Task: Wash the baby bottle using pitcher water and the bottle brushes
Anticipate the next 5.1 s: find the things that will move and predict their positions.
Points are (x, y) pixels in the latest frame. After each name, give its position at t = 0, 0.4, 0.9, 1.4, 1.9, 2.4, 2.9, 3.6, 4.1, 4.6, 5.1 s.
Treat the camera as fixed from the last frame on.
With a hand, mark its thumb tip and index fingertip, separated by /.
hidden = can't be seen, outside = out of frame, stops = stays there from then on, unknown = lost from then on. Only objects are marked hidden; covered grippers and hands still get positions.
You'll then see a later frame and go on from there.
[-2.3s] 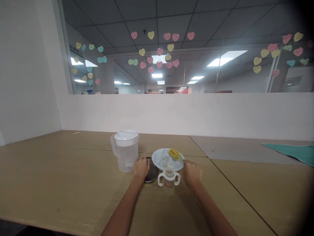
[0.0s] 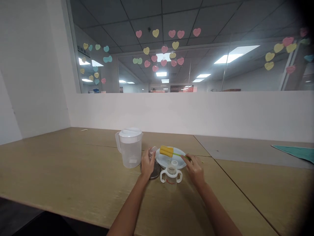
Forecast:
yellow sponge brush with green handle: (175, 154) (177, 153) (178, 153) (181, 153) (176, 154) (174, 152) (178, 152) (182, 150) (177, 152) (175, 155) (177, 152)
clear dome bottle cap: (153, 151) (150, 158) (152, 159) (151, 156) stops
clear silicone nipple: (165, 162) (165, 162) (165, 162) (162, 157) (159, 151) (158, 152) (157, 155) hidden hidden hidden hidden
left hand: (154, 152)/(154, 148) (151, 164)/(149, 150) (152, 163)/(152, 159) (169, 159)/(167, 158) (162, 153)/(162, 153) (161, 154)/(158, 149) (160, 154)/(159, 150) (172, 161)/(170, 161) (162, 153)/(163, 153) (157, 152)/(158, 152) (158, 154)/(153, 148)
right hand: (189, 160)/(181, 157) (191, 162)/(183, 155) (191, 161)/(184, 155) (193, 159)/(187, 154) (188, 158)/(182, 155) (188, 161)/(180, 155) (189, 161)/(182, 155) (193, 159)/(188, 154) (189, 160)/(183, 155) (188, 161)/(182, 158) (189, 159)/(184, 156)

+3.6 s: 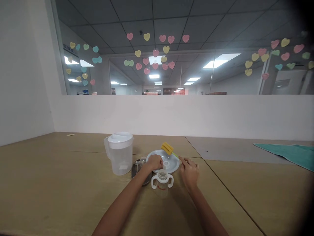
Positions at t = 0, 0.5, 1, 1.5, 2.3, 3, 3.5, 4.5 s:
yellow sponge brush with green handle: (174, 154) (169, 156) (167, 160) (169, 157) (171, 153) (178, 159) (172, 168) (169, 162)
white bottle collar ring: (166, 163) (166, 163) (166, 163) (166, 163) (166, 163) (166, 163) (158, 168) (155, 166)
bottle straw with disc and weighted ball: hidden (152, 158) (151, 155) (147, 158) (142, 160) (139, 166) (137, 171) (137, 171)
left hand: (164, 166)/(163, 166) (154, 159)/(155, 158) (149, 157)/(150, 158) (150, 160)/(145, 153) (145, 163)/(142, 150) (144, 160)/(145, 162) (156, 167)/(159, 166) (155, 168)/(155, 163)
right hand: (185, 163)/(179, 158) (181, 164)/(175, 160) (179, 166)/(174, 162) (181, 164)/(175, 161) (183, 162)/(177, 158) (187, 163)/(182, 160) (182, 167)/(178, 167) (182, 165)/(178, 164)

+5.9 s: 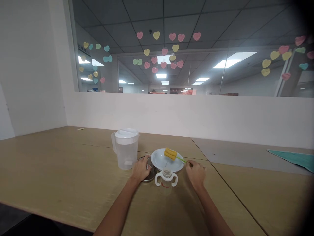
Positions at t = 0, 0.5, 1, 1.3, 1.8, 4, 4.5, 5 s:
yellow sponge brush with green handle: (178, 158) (178, 158) (178, 158) (179, 155) (183, 153) (186, 176) (178, 183) (178, 183)
clear baby bottle with white handles: (166, 179) (166, 179) (166, 179) (168, 179) (163, 165) (169, 177) stops
bottle straw with disc and weighted ball: (141, 166) (141, 166) (141, 166) (141, 166) (141, 166) (141, 166) (146, 161) (151, 157)
thin wire straw brush: (166, 165) (166, 165) (166, 165) (166, 165) (166, 165) (166, 165) (159, 161) (165, 158)
left hand: (149, 165)/(150, 157) (147, 167)/(149, 160) (149, 167)/(151, 166) (171, 183)/(169, 170) (167, 168)/(160, 155) (174, 182)/(171, 168) (143, 160)/(145, 158) (144, 163)/(143, 166)
right hand: (190, 163)/(187, 163) (189, 163)/(187, 163) (189, 163)/(187, 163) (191, 162)/(189, 161) (191, 158)/(188, 163) (190, 173)/(192, 179) (173, 157)/(170, 156) (172, 151)/(170, 152)

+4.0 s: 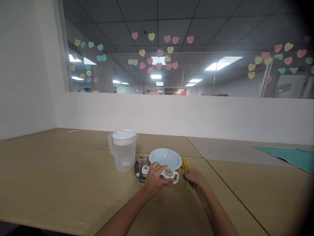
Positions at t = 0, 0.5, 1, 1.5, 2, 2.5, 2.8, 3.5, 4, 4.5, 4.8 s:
yellow sponge brush with green handle: (186, 172) (180, 179) stops
bottle straw with disc and weighted ball: (139, 167) (145, 161) (150, 157) (155, 152) (159, 158) (158, 158) (157, 158) (158, 158) (157, 158) (156, 157) (157, 155)
thin wire straw brush: (167, 157) (163, 160) (167, 157) (174, 133) (163, 145) (163, 147) hidden hidden hidden hidden hidden
left hand: (174, 181)/(169, 167) (141, 160)/(143, 158) (142, 163)/(141, 167) (156, 154)/(157, 152) (160, 160)/(161, 158) (160, 160)/(161, 158) (159, 159)/(159, 157) (160, 159)/(161, 159) (160, 158)/(162, 159) (160, 157)/(161, 159) (160, 157)/(162, 156)
right hand: (187, 171)/(190, 176) (171, 156)/(168, 155) (169, 151)/(167, 152) (171, 139)/(172, 134) (164, 149)/(161, 150) (163, 153)/(162, 155) (159, 155)/(161, 158) (158, 145)/(160, 153) (158, 153)/(159, 158) (157, 154)/(159, 158) (159, 154)/(156, 155)

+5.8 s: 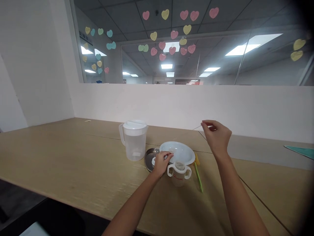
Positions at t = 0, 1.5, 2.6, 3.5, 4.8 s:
white bottle collar ring: (154, 161) (154, 161) (156, 146) (167, 148) (175, 149)
bottle straw with disc and weighted ball: (171, 155) hidden (177, 152) (181, 156) hidden
thin wire straw brush: (197, 128) (185, 151) stops
left hand: (173, 155)/(174, 156) (151, 147)/(154, 149) (153, 148)/(154, 145) (164, 152)/(166, 151) (173, 160)/(176, 160)
right hand: (204, 126)/(202, 124) (180, 160)/(178, 160) (179, 158)/(178, 157) (180, 165)/(184, 160) (175, 155)/(171, 144)

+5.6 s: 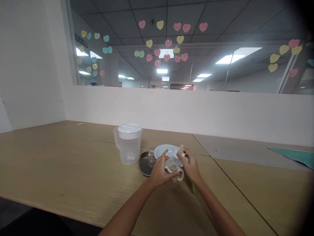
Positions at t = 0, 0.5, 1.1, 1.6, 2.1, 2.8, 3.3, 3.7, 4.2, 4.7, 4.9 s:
white bottle collar ring: (181, 155) (173, 164) (173, 164) (173, 166) (173, 167) (172, 163) (170, 162) (171, 163) stops
clear silicone nipple: (182, 149) (174, 159) (173, 160) (173, 161) (173, 162) (172, 159) (171, 158) (171, 159) stops
left hand: (177, 174)/(168, 150) (178, 181)/(170, 153) (178, 178)/(170, 159) (178, 178)/(172, 160) (177, 176)/(174, 161) (172, 174)/(170, 161) (171, 173)/(167, 157) (169, 170)/(168, 156) (170, 174)/(171, 159) (150, 157)/(151, 149) (150, 160)/(151, 152)
right hand: (179, 153)/(178, 150) (174, 162)/(174, 160) (175, 162)/(173, 162) (181, 164)/(179, 169) (179, 166)/(175, 167) (177, 167)/(176, 160) (172, 165)/(172, 156) (168, 164)/(171, 162) (169, 164)/(171, 162) (166, 165)/(170, 161) (166, 165)/(171, 161)

